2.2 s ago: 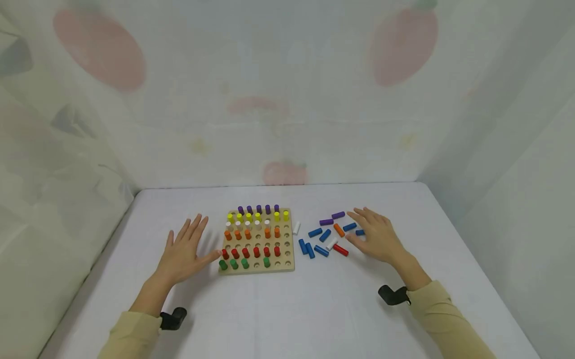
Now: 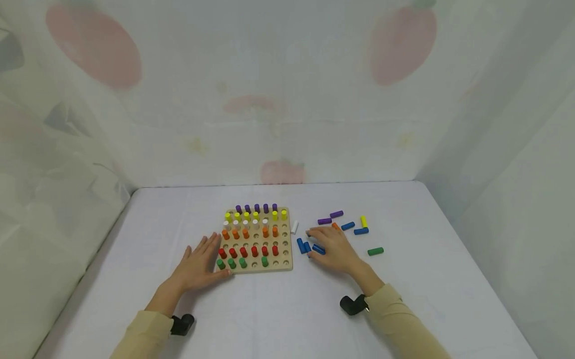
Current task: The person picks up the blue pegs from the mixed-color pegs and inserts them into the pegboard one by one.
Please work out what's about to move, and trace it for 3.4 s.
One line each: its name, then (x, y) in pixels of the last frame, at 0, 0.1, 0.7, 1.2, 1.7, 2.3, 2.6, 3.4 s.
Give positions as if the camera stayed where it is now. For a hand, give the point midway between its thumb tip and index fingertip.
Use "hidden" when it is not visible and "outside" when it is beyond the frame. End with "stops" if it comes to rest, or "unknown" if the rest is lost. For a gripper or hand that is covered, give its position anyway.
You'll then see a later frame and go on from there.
blue peg: (301, 245) (301, 245) (301, 244) (299, 244) (296, 240) (297, 239) (297, 238) (294, 233)
right hand: (301, 244) (299, 245) (295, 246) (294, 247) (292, 243) (290, 239) stops

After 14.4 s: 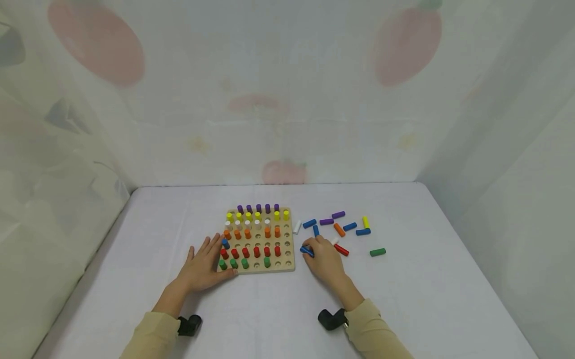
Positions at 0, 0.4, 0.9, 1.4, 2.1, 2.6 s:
blue peg: (307, 251) (307, 250) (306, 249) (301, 243) (291, 233) hidden
right hand: (297, 252) (297, 251) (295, 249) (291, 243) (283, 233) unknown

